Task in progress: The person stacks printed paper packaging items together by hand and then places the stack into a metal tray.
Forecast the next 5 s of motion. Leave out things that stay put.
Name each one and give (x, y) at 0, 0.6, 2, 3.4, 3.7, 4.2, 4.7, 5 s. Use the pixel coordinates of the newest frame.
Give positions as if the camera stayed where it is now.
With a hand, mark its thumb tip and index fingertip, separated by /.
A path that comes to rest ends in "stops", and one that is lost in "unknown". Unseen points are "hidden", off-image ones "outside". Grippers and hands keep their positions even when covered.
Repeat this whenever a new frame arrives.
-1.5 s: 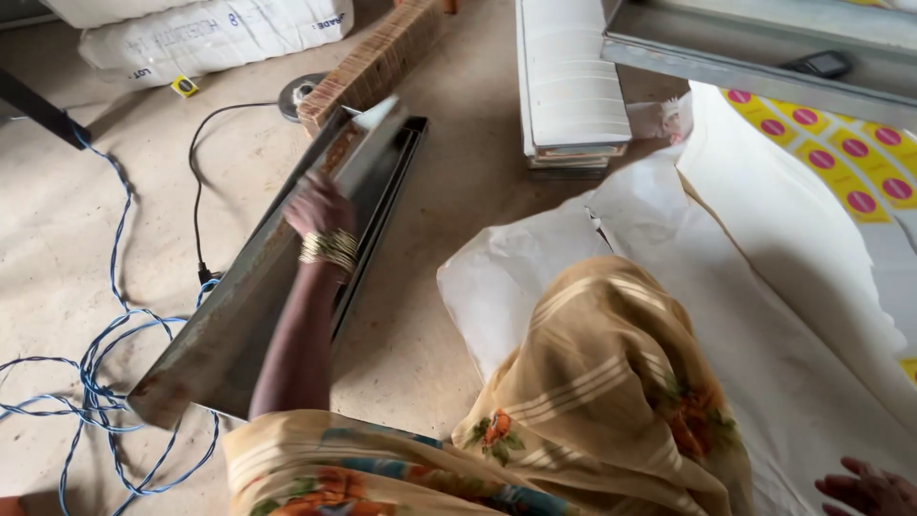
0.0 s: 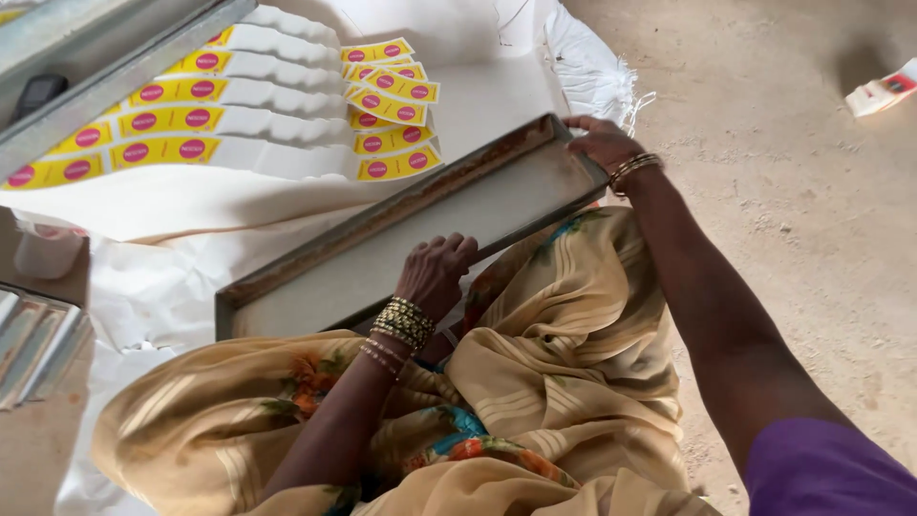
long rectangular metal tray: (415, 234) (413, 249) (424, 250) stops
stack of yellow printed paper cup blanks: (391, 96) (391, 96) (374, 92) (393, 89) (512, 90) (423, 263) (406, 242) (404, 245)
left hand: (459, 266)/(467, 254) (419, 299)/(425, 293) (361, 252)/(348, 251) (267, 116)/(243, 84) (262, 121)/(232, 80) (407, 256)/(401, 251) (395, 262)/(376, 236) (392, 263)/(382, 245)
right hand: (568, 151)/(559, 128) (584, 172)/(589, 166) (366, 88)/(360, 68) (379, 54)/(404, 66) (488, 46)/(490, 74) (410, 199)/(428, 234) (422, 255)/(421, 236) (416, 256)/(420, 242)

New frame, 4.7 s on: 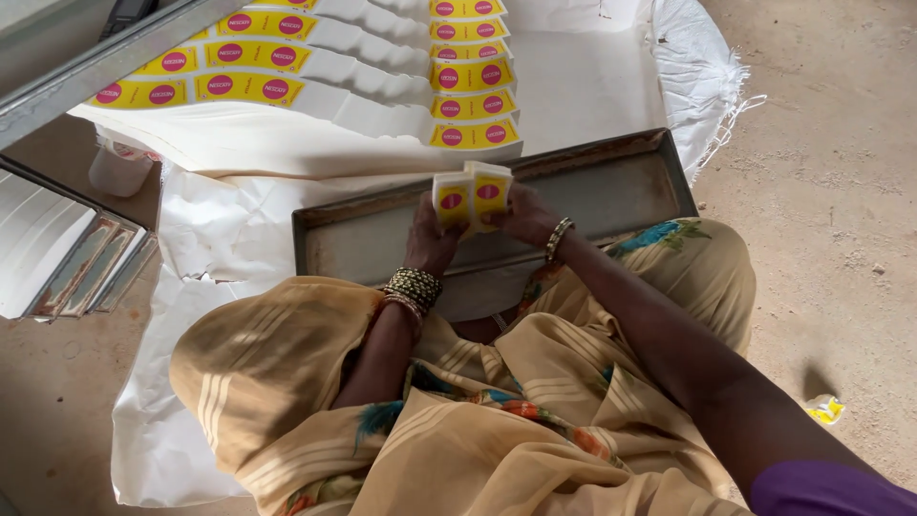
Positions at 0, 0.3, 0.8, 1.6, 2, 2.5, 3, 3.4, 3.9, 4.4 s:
stack of yellow printed paper cup blanks: (471, 201) (468, 203) (437, 191) (446, 195) (454, 214) (457, 215) (485, 210) (466, 221) (456, 214) (455, 216)
left hand: (461, 218)/(447, 190) (457, 219)/(449, 199) (460, 220)/(439, 186) (442, 217)/(434, 198) (440, 233)/(426, 205) (447, 232)/(431, 208) (459, 232)/(442, 213) (438, 244)/(431, 216) (436, 235)/(415, 197) (428, 239)/(423, 209)
right hand: (485, 216)/(487, 197) (480, 216)/(485, 202) (453, 214)/(448, 170) (473, 186)/(487, 131) (479, 222)/(468, 182) (477, 226)/(473, 186) (502, 221)/(507, 194) (495, 224)/(485, 187) (483, 225)/(478, 182) (478, 219)/(473, 196)

